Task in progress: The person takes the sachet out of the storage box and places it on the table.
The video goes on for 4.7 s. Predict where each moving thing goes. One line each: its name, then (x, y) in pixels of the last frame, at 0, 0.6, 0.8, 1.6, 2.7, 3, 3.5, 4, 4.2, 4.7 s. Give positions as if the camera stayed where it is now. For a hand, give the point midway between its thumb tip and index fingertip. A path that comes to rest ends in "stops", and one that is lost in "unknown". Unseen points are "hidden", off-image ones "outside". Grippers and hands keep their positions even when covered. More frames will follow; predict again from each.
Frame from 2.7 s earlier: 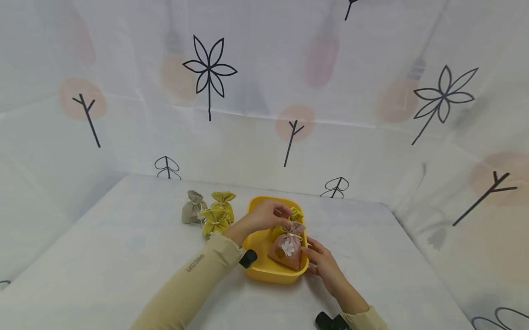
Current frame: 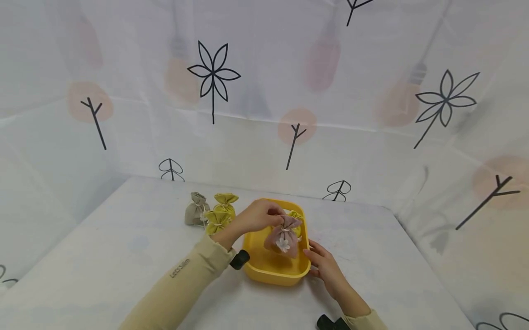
pink drawstring sachet: (283, 237) (271, 230) (267, 227) (234, 223) (193, 220) (188, 219) (188, 223) stops
left hand: (292, 221) (279, 214) (274, 211) (241, 205) (197, 201) (189, 202) (189, 206) (191, 206) (187, 204) (183, 207)

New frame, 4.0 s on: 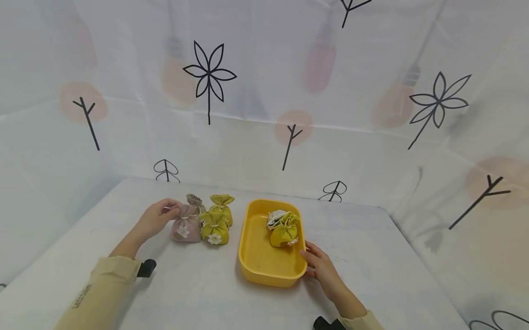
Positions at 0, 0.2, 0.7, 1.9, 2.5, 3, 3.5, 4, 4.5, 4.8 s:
left hand: (186, 208) (182, 205) (179, 209) (210, 217) (231, 213) (247, 211) (266, 205) (285, 202) (300, 208) (301, 220)

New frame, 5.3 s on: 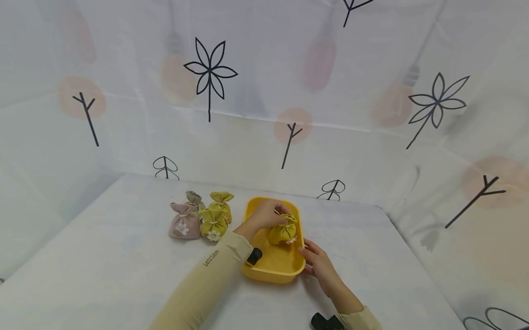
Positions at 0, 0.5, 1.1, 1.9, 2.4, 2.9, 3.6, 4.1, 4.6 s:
yellow-green drawstring sachet: (283, 230) (281, 232) (286, 229) (285, 227) (277, 232) (259, 234) (219, 236) (209, 238) (207, 243)
left hand: (296, 220) (295, 218) (299, 214) (297, 210) (287, 214) (268, 217) (226, 219) (215, 224) (214, 227)

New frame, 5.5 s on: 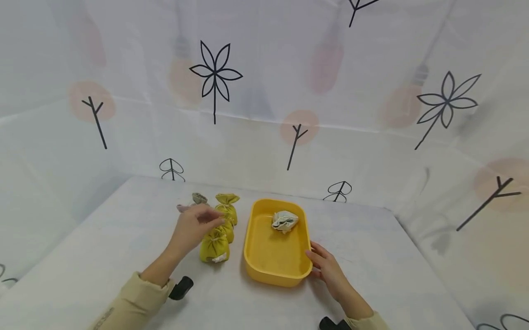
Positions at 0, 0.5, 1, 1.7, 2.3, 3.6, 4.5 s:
left hand: (231, 220) (256, 222) (271, 217) (295, 209) (297, 217) (293, 211) (294, 207)

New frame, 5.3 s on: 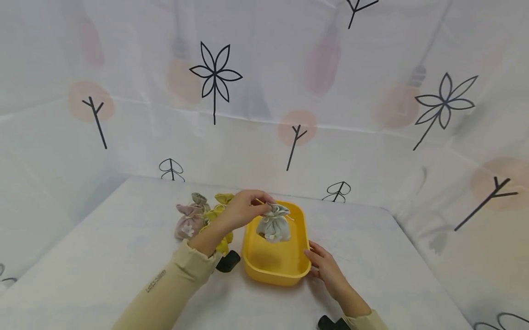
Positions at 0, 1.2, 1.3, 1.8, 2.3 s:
pale mint drawstring sachet: (274, 225) (221, 231) (214, 231) (187, 231) (179, 236)
left hand: (280, 208) (222, 213) (214, 213) (185, 212) (179, 221)

